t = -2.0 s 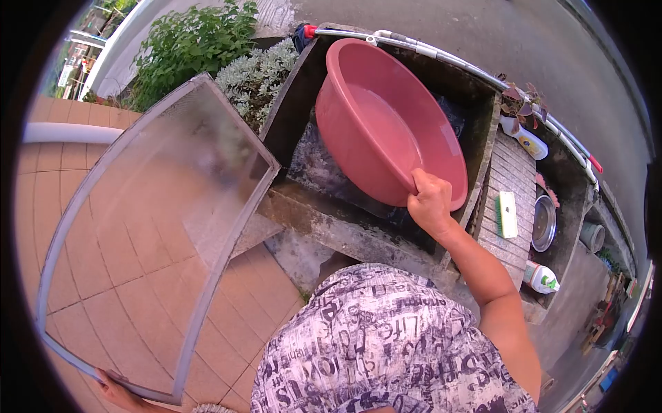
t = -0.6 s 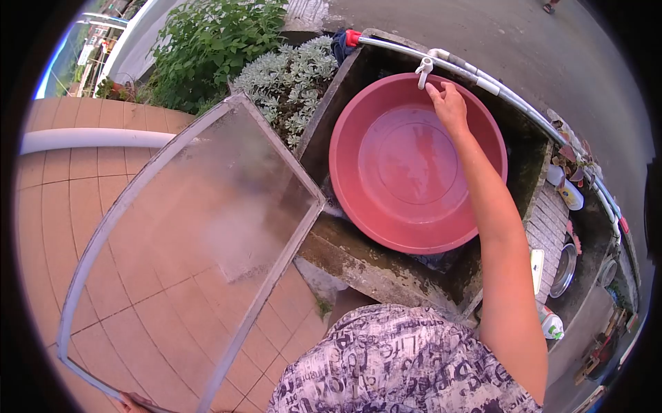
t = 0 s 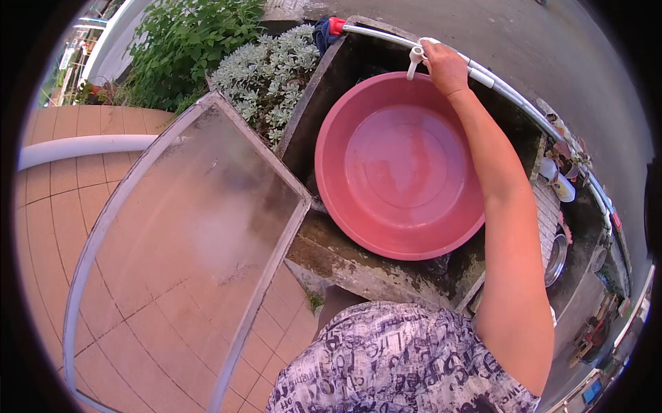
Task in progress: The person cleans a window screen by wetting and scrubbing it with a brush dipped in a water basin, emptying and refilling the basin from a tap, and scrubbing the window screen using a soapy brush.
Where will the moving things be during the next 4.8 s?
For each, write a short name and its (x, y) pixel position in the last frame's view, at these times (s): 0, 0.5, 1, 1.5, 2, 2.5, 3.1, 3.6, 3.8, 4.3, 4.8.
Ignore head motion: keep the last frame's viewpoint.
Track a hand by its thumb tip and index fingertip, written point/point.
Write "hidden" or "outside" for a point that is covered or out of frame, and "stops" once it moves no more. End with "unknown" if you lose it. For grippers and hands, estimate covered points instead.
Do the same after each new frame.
pink plastic basin: (401, 165) (401, 165) (421, 158) (418, 160) (421, 162) (416, 160) (414, 158) (420, 154) (422, 154) (413, 151) (412, 153)
white-framed window screen: (181, 258) (161, 255) (133, 250) (109, 262) (163, 260) (238, 249) (281, 261) (292, 253) (294, 254) (298, 265) (281, 260)

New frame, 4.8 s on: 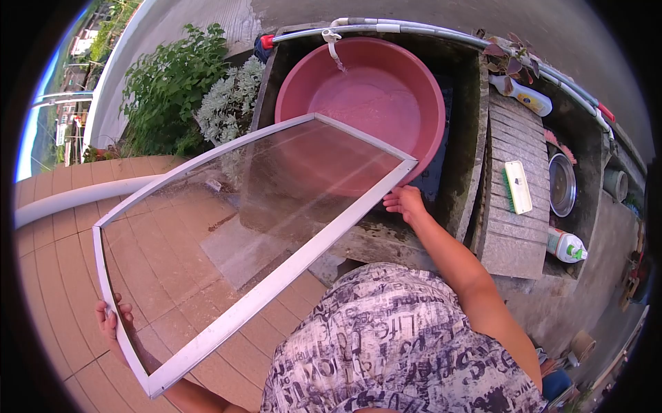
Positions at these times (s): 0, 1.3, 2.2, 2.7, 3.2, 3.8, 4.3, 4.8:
white-framed window screen: (246, 222) (244, 190) (233, 197) (233, 186) (238, 183) (237, 182) (242, 178) (242, 174)
left hand: (111, 312)/(105, 298) (137, 275)/(126, 262) (127, 269)/(114, 256) (125, 263)/(112, 250) (123, 260)/(111, 247) (121, 261)/(110, 247) (117, 255)/(107, 239) (104, 242)/(95, 221)
right hand: (392, 186)/(389, 191) (450, 182)/(460, 168) (406, 176)/(420, 161) (406, 178)/(420, 162) (407, 181)/(420, 163) (407, 181)/(419, 163) (562, 222)/(561, 225) (558, 292)/(554, 296)

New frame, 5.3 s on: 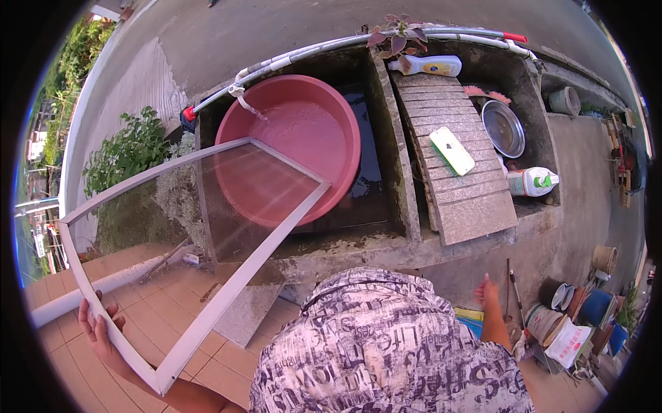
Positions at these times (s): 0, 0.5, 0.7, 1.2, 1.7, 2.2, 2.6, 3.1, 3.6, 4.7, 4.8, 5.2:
white-framed window screen: (188, 235) (194, 244) (206, 246) (234, 241) (238, 242) (238, 241) (250, 217) stops
white scrub brush with green bristles: (451, 151) (451, 151) (451, 151) (451, 151) (451, 151) (451, 151) (451, 151) (451, 151) (446, 146) (523, 203) (523, 200) (521, 195)
left hand: (96, 315)/(85, 296) (127, 333)/(109, 320) (151, 340)/(131, 329) (189, 335)/(182, 330) (192, 339)/(192, 335) (194, 344)/(194, 342) (175, 338)/(173, 338) (161, 305)/(154, 306) (172, 315)/(164, 310) (467, 146)/(466, 138) (510, 146)/(510, 139) (551, 173)/(551, 164)
right hand: (486, 273)/(479, 284) (413, 280)/(412, 282) (415, 282)/(415, 282) (422, 282)/(424, 276) unknown

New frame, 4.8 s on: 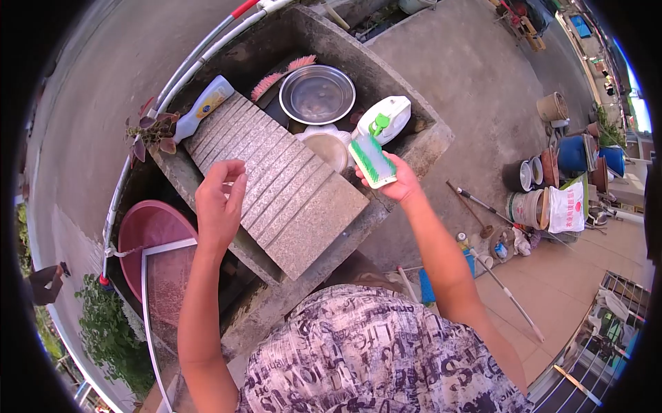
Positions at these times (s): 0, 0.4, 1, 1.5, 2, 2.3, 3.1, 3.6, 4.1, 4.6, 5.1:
white-framed window screen: (176, 325) (176, 325) (176, 325) (176, 325) (176, 325) (187, 340) (202, 365) (204, 363) (206, 364) (210, 367) (214, 366)
white scrub brush with green bristles: (372, 161) (367, 158) (363, 165) (367, 169) (385, 192) (301, 229) (206, 406) outside outside (196, 411) (179, 389)
left hand: (241, 179)/(240, 168) (378, 113)/(375, 99) (378, 128)/(377, 119) (374, 130)/(372, 116) (274, 264)/(263, 253) outside outside outside outside outside outside
right hand: (384, 151)/(361, 154) (381, 141)/(359, 145) (378, 144)/(356, 149) (383, 153)/(362, 157) (396, 190)/(371, 185) (301, 248)/(280, 229) (209, 405)/(197, 408) outside outside (200, 410)/(188, 409) (186, 393)/(176, 391)

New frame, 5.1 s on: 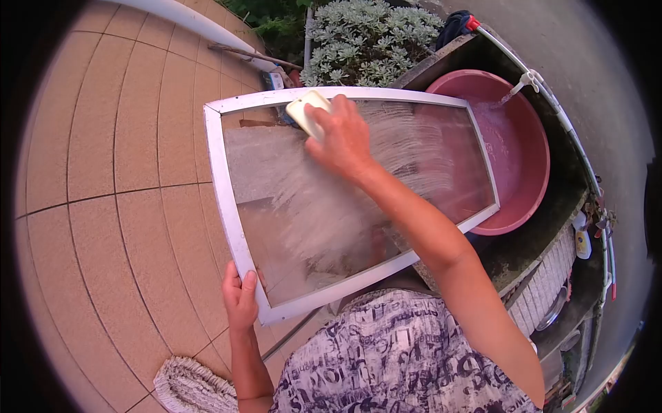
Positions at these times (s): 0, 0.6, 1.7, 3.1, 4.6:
white-framed window screen: (350, 188) (355, 190) (351, 191) (368, 189) (356, 157)
white scrub brush with green bristles: (312, 115) (385, 96) (381, 94) (223, 85) (233, 297)
left hand: (251, 271)/(253, 264) (246, 227)/(248, 223) (247, 214)/(245, 209) (248, 212)/(257, 210) (243, 170)/(240, 154)
right hand: (314, 140)/(314, 113) (381, 102)/(386, 83) (361, 106)/(368, 89) (220, 112)/(229, 89) (264, 310)/(246, 285)

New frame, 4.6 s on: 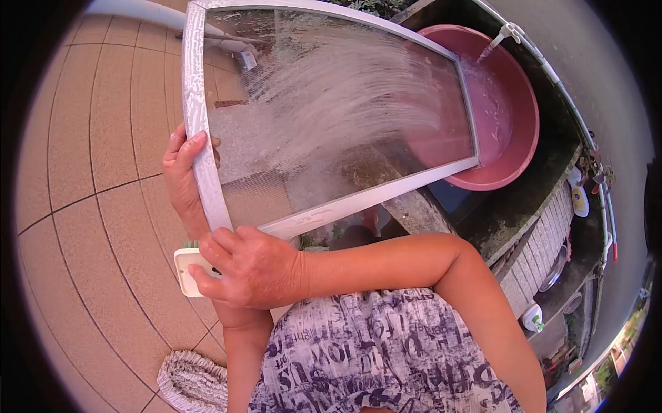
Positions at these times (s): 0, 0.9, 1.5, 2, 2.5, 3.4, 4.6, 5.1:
white-framed window screen: (331, 114) (341, 109) (328, 111) (326, 122) (317, 123) (331, 122) (332, 158) (319, 168)
white scrub brush with green bristles: (202, 273) (432, 153) (460, 139) (434, 120) (284, 225) (254, 148) (366, 64) (360, 75)
left hand: (200, 133)/(199, 119) (196, 138)/(196, 130) (193, 153)/(189, 138) (196, 161)/(190, 145) (197, 167)/(195, 150) (214, 178)/(206, 163) (180, 201)/(177, 212) (165, 228)/(166, 240)
right hand: (239, 285)/(212, 257) (420, 164)/(434, 152) (442, 130)/(457, 116) (425, 108)/(435, 101) (314, 234)/(270, 210) (275, 163)/(251, 127) (363, 80)/(368, 61) (359, 86)/(369, 69)

